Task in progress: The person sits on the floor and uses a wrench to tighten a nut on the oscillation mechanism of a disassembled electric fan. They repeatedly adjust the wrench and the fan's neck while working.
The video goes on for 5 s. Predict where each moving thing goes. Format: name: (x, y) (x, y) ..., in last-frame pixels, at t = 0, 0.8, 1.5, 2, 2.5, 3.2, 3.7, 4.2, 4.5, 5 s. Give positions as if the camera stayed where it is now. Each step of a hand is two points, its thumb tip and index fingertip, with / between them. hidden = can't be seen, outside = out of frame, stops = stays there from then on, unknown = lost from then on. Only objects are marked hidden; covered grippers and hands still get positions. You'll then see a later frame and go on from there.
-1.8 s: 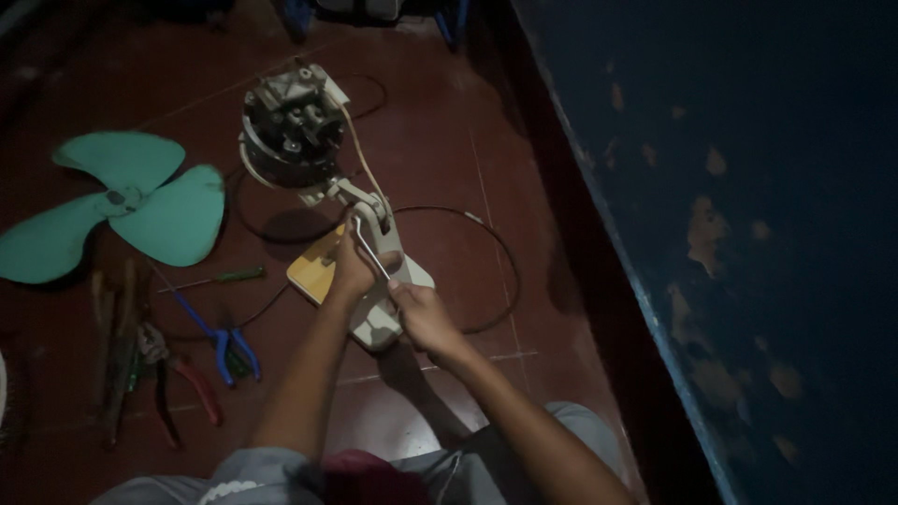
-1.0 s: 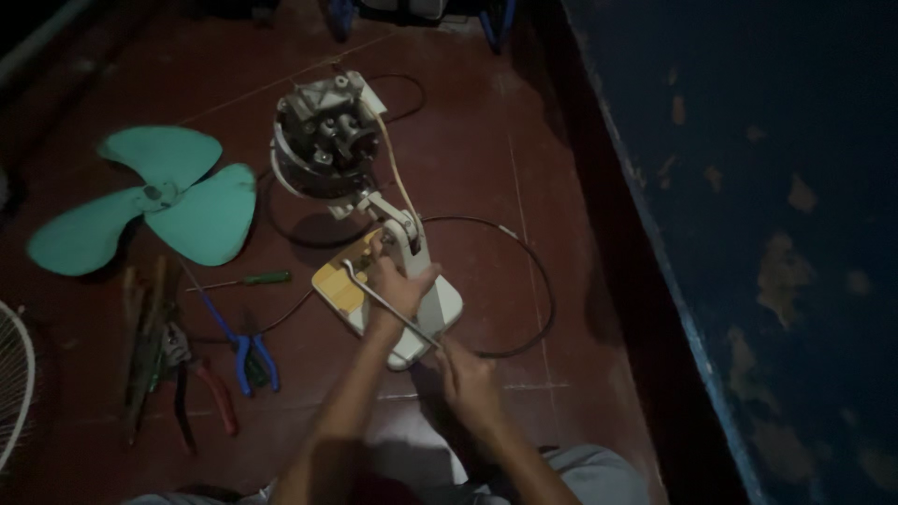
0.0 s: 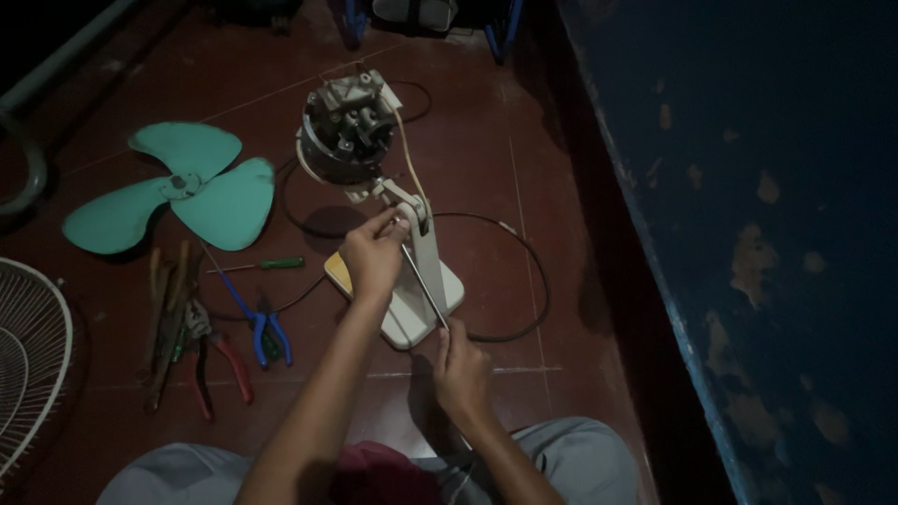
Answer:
silver offset ring wrench: (432, 306) (434, 303) (436, 297) (437, 293) (436, 291) (436, 289) (429, 286) (428, 287) (431, 287) (438, 290)
left hand: (404, 222)/(395, 208) (402, 217)/(396, 211) (387, 221)/(400, 215) (394, 236)/(405, 219) (440, 258)/(410, 218) (419, 270)/(398, 222) (441, 254)/(390, 215) (438, 259)/(405, 217) stops
right hand: (443, 329)/(444, 321) (445, 328)/(450, 316) (446, 318)/(456, 318) (448, 312)/(453, 303) (443, 306)/(443, 301) (448, 300)/(445, 315) (444, 300)/(436, 308) (442, 304)/(434, 323) (446, 301)/(432, 322) (452, 306)/(444, 334)

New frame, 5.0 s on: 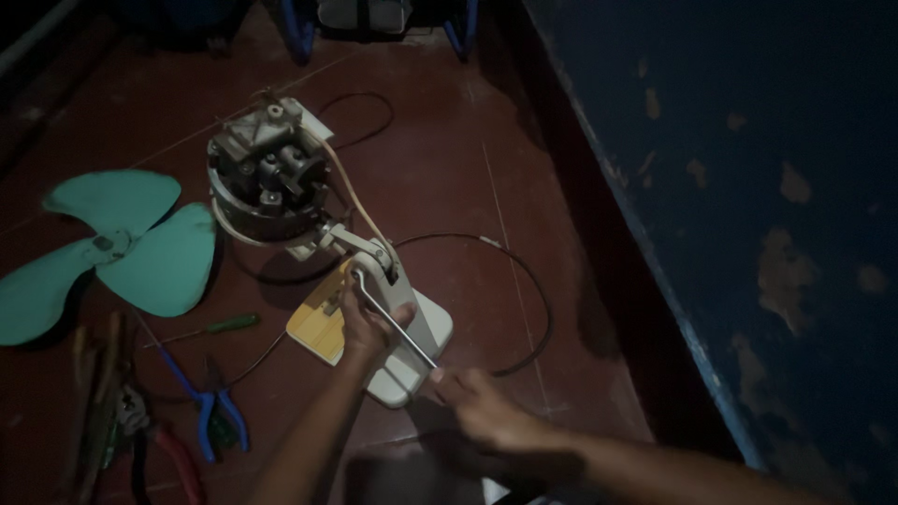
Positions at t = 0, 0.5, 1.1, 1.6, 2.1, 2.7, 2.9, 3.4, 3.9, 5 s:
silver offset ring wrench: (414, 346) (421, 347) (442, 350) (429, 358) (428, 353) (429, 347) (417, 359) (425, 365) (423, 367) (415, 361)
left hand: (412, 308)/(370, 263) (414, 310)/(377, 264) (422, 297)/(352, 270) (363, 291)/(355, 273) (363, 279)/(355, 273) (357, 278)/(356, 278) (356, 279)/(357, 276) (356, 275)/(348, 273) (356, 276)/(342, 279) (355, 286)/(351, 280)
right hand: (431, 366)/(426, 398) (445, 382)/(440, 400) (469, 379)/(466, 399) (460, 384)/(458, 369) (454, 376)/(453, 362) (452, 369)/(449, 369) (442, 385)/(440, 374) (451, 385)/(450, 374) (447, 385)/(448, 377) (432, 391)/(434, 371)

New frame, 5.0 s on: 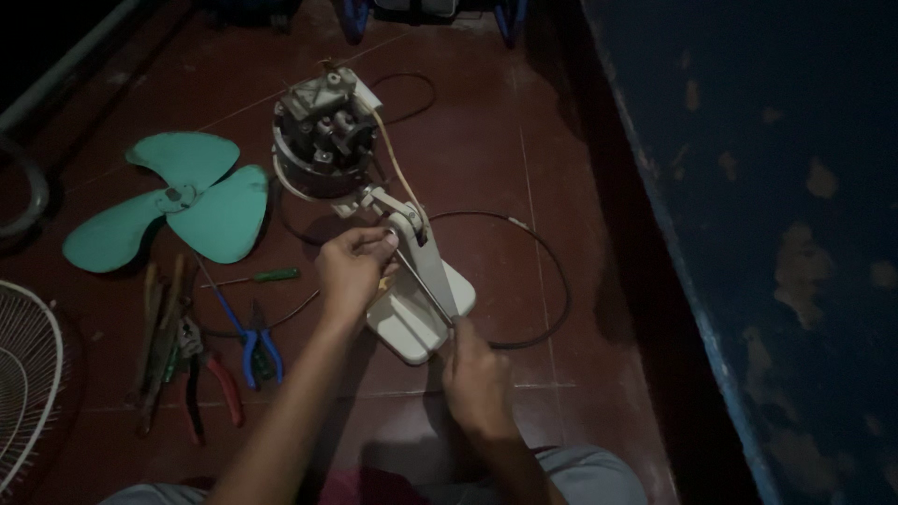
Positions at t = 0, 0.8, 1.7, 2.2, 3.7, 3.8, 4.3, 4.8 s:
left hand: (392, 238)/(388, 233) (380, 237)/(384, 234) (448, 260)/(401, 224) (453, 262)/(405, 222) (450, 259)/(409, 224) (451, 260)/(409, 218) (445, 268)/(408, 222) (401, 225)/(416, 229)
right hand: (452, 338)/(455, 321) (455, 323)/(457, 312) (457, 319)/(458, 327) (459, 331)/(460, 349) (467, 319)/(470, 330) (469, 317)/(471, 330) (466, 311)/(466, 328) (462, 309)/(463, 324)

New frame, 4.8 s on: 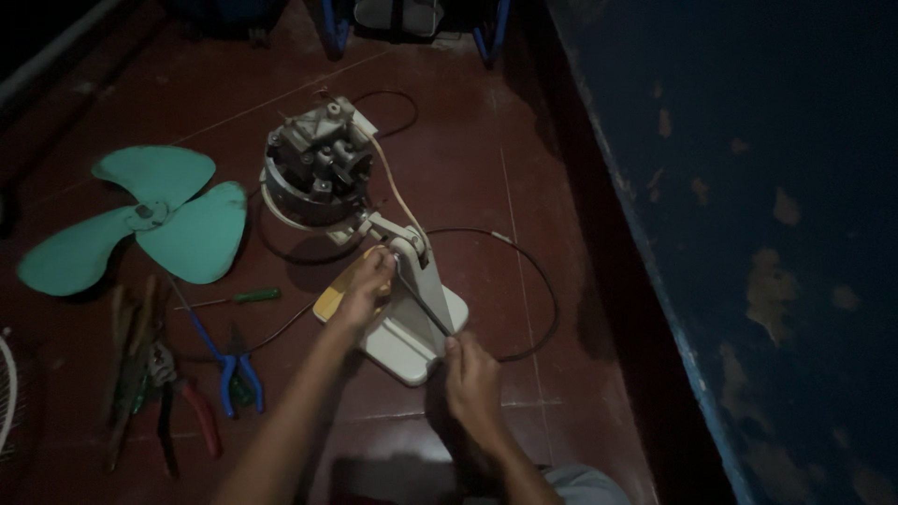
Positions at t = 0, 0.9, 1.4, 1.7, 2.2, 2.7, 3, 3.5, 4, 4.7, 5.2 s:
silver offset ring wrench: (438, 323) (432, 322) (436, 322) (430, 332) (436, 331) (436, 336) (437, 339) (422, 326) (446, 332) (440, 355) (428, 333)
left hand: (391, 252)/(405, 254) (390, 254)/(407, 250) (448, 295)/(394, 253) (439, 302)/(398, 259) (443, 302)/(402, 260) (443, 306)/(399, 260) (443, 310)/(399, 259) (427, 309)/(400, 270) (453, 269)/(378, 260) (435, 270)/(377, 252) (439, 274)/(396, 260)
right hand: (454, 336)/(455, 351) (444, 335)/(445, 332) (446, 336)/(449, 343) (439, 346)/(442, 359) (434, 351)/(439, 372) (435, 375)/(444, 380) (440, 394)/(444, 392) (440, 346)/(441, 362) (461, 355)/(464, 361) (466, 374)/(462, 382) (446, 351)/(441, 362)

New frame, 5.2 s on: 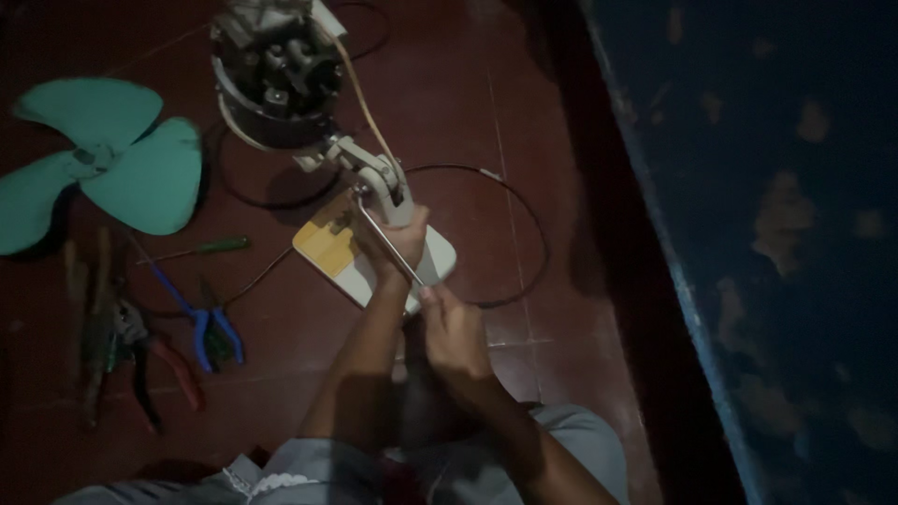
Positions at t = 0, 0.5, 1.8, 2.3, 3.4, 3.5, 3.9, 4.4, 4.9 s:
left hand: (419, 207)/(371, 192) (421, 207)/(366, 187) (353, 173)/(380, 175) (351, 172)/(373, 173) (349, 173)/(377, 173) (346, 177)/(375, 173) (353, 171)/(379, 177) (374, 191)/(356, 173) (400, 235)/(354, 189)
right hand: (427, 289)/(423, 300) (432, 289)/(425, 305) (431, 287)/(425, 286) (415, 291)/(410, 276) (416, 281)/(408, 290) (417, 283)/(409, 294) (413, 284)/(407, 275) (408, 278)/(405, 274) (416, 273)/(415, 272)

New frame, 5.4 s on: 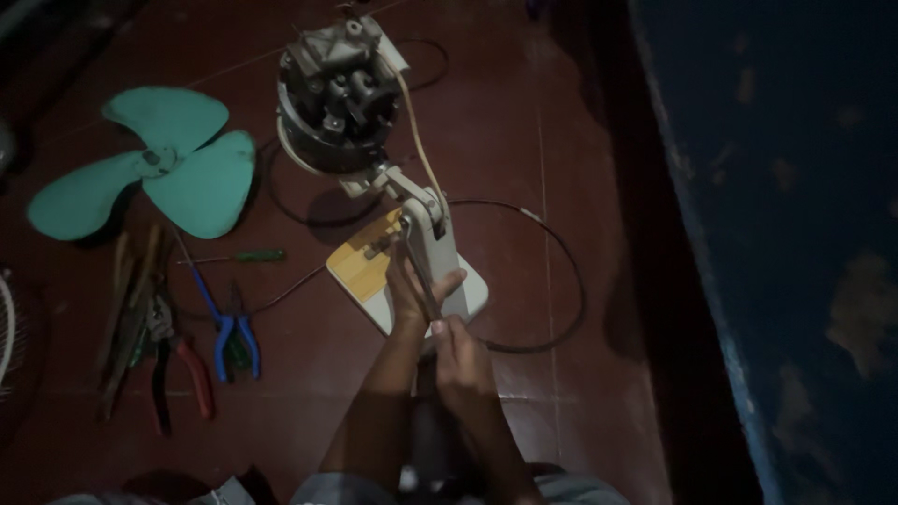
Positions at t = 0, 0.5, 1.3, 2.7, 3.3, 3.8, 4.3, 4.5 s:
silver offset ring wrench: (431, 303) (433, 311) (445, 305) (473, 280) (401, 317) (406, 326) stops
white fan stand with exposed motor: (406, 188) (407, 188) (413, 193) (414, 181) (398, 206) stops
left hand: (463, 272)/(417, 238) (465, 277)/(423, 239) (478, 240)/(416, 215) (476, 233)/(429, 208) (442, 276)/(415, 239) (444, 275)/(421, 254) stops
right hand: (437, 324)/(442, 317) (433, 339)/(435, 342) (458, 322)/(452, 331) (482, 301)/(491, 302) (411, 328)/(408, 359) (426, 336)/(408, 370) (421, 354)/(407, 382) (429, 360)/(415, 393)

